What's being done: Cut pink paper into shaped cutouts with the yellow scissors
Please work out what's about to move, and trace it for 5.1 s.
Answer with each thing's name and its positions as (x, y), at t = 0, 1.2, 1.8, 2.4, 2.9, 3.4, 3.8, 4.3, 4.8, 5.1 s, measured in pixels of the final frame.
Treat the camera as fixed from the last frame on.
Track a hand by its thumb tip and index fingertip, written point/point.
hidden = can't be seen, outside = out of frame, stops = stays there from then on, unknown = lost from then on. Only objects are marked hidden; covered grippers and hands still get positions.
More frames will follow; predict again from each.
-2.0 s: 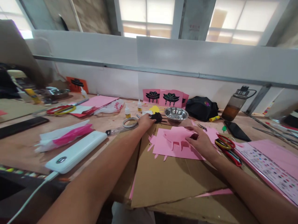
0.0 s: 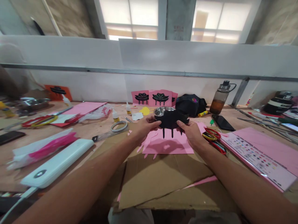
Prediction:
black paper cutout: (172, 119) (170, 120) (168, 120) (172, 118) (171, 121) (171, 122) (171, 122) (170, 122) (167, 135) (167, 136)
pink paper cutout: (145, 139) (145, 139) (145, 139) (145, 139) (140, 134) (141, 134) (144, 131) (142, 123) (140, 126) (142, 126)
left hand: (162, 124)/(160, 122) (165, 127)/(163, 125) (164, 123)/(162, 123) (154, 123)/(153, 126) (139, 138)/(145, 131) (139, 138)/(143, 129) (138, 136)/(142, 124) (135, 129)/(139, 118) (138, 124)/(138, 119) (139, 124)/(140, 120)
right hand: (176, 121)/(178, 125) (175, 125)/(177, 124) (177, 120)/(176, 122) (178, 122)/(181, 124) (178, 122)/(180, 124) (177, 123)/(179, 125) (178, 123)/(178, 125) (177, 124)/(179, 126) (174, 135)/(174, 130) (174, 139)/(173, 128)

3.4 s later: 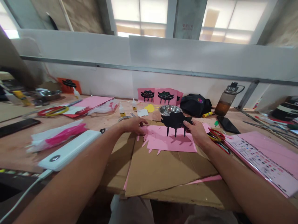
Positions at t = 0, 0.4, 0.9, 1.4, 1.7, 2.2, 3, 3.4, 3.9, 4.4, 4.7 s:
black paper cutout: (176, 120) (176, 120) (175, 121) (171, 133) (171, 134) (172, 135) (166, 134) (166, 136) (165, 137) (167, 134) (168, 133)
pink paper cutout: (146, 130) (149, 127) (147, 119) (145, 122) (147, 123) (144, 124) stops
left hand: (144, 134)/(148, 126) (143, 131)/(147, 121) (141, 125)/(145, 115) (143, 120)/(143, 116) (144, 120)/(145, 116) (170, 137)/(174, 136) (171, 127)/(172, 128) (174, 131)/(174, 128) (172, 128)/(173, 128) unknown
right hand: (182, 122)/(183, 124) (182, 122)/(183, 124) (182, 123)/(183, 125) (178, 134)/(178, 129) (178, 137)/(177, 126) (177, 132)/(176, 127) (167, 148)/(158, 132) (167, 147)/(158, 132) (167, 148)/(158, 133) (165, 151)/(157, 132) (166, 149)/(156, 133)

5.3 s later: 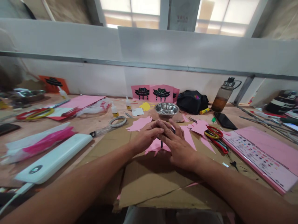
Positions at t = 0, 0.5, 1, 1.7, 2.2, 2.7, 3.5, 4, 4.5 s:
black paper cutout: (163, 134) (162, 137) (170, 133) stops
left hand: (164, 132)/(168, 129) (166, 124)/(168, 130) (169, 144)/(173, 142) (164, 141)/(167, 139) (163, 141)/(167, 138) (164, 142)/(166, 136) (167, 141)/(168, 132) (171, 144)/(171, 140) (172, 144)/(172, 141)
right hand: (167, 148)/(152, 133) (169, 138)/(159, 131) (177, 134)/(172, 133) (172, 139)/(169, 135) stops

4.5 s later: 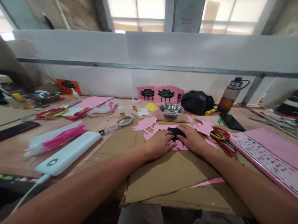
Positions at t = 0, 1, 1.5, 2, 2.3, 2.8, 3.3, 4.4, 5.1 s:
black paper cutout: (175, 133) (172, 134) (169, 132) (168, 133) (168, 132) (168, 132) (146, 126) hidden hidden
pink paper cutout: (145, 124) (147, 122) (142, 112) (141, 105) (141, 105) (143, 107) (140, 106) (154, 129) (154, 130)
left hand: (176, 144)/(176, 141) (146, 119)/(147, 113) (141, 108)/(140, 104) (138, 103)/(136, 100) (138, 103)/(136, 99) (139, 104)/(136, 101) (143, 105)/(141, 101) (158, 123)/(156, 119) (159, 123)/(156, 120)
right hand: (177, 137)/(175, 130) (175, 139)/(173, 129) (174, 138)/(173, 124) (174, 137)/(173, 129) (174, 137)/(173, 128) (174, 136)/(172, 127) (151, 122)/(153, 115) (214, 129)/(216, 129) (207, 125)/(204, 123)

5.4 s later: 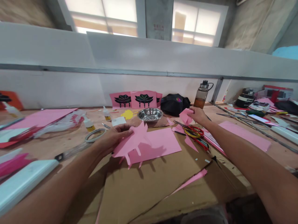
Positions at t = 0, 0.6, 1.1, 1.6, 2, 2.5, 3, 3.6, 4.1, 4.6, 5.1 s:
pink paper cutout: (132, 141) (134, 141) (136, 142) (134, 142) (134, 142) (133, 143) (140, 140) (155, 139) (157, 141) (159, 141) (154, 141)
small dark pen: (180, 133) (180, 133) (180, 133) (180, 133) (180, 133) (177, 132) (180, 126) (174, 131) (175, 129) (178, 128) (171, 140)
left hand: (135, 133)/(133, 129) (136, 135)/(135, 131) (137, 134)/(135, 131) (137, 134)/(135, 131) (138, 134)/(135, 132) (139, 135)/(136, 133) (146, 133)/(146, 131) (159, 137)/(160, 135) (162, 151)/(164, 145) (162, 151)/(163, 145) (140, 136)/(140, 137)
right hand: (189, 115)/(188, 113) (174, 128)/(169, 121) (184, 119)/(184, 114) (204, 113)/(208, 110) (184, 116)/(183, 117) (179, 133)/(177, 134) (179, 126)/(174, 124) (169, 132)/(166, 133) (170, 129)/(168, 131) (175, 130)/(171, 129) (167, 142)/(164, 139)

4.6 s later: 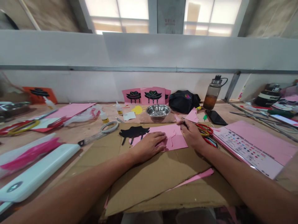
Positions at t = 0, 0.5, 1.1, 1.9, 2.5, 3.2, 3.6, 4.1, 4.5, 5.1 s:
small dark pen: (184, 124) (177, 136) (179, 132) (186, 124) (184, 126) (180, 124) (181, 125) (182, 124) (178, 126) (179, 128)
left hand: (167, 147)/(169, 141) (147, 130)/(148, 131) (161, 148)/(165, 145) (163, 148)/(167, 143) (162, 147)/(166, 144) (162, 147)/(167, 143) (160, 151)/(163, 141) (161, 152)/(163, 144) (161, 158)/(162, 142) (161, 158)/(160, 143)
right hand: (181, 126)/(177, 125) (173, 138)/(170, 135) (174, 133)/(172, 132) (180, 121)/(177, 124) (176, 125)/(176, 126) (174, 124)/(173, 126) (176, 124)/(176, 127) (178, 123)/(175, 126) (174, 128)/(172, 128) (175, 128)/(175, 131)

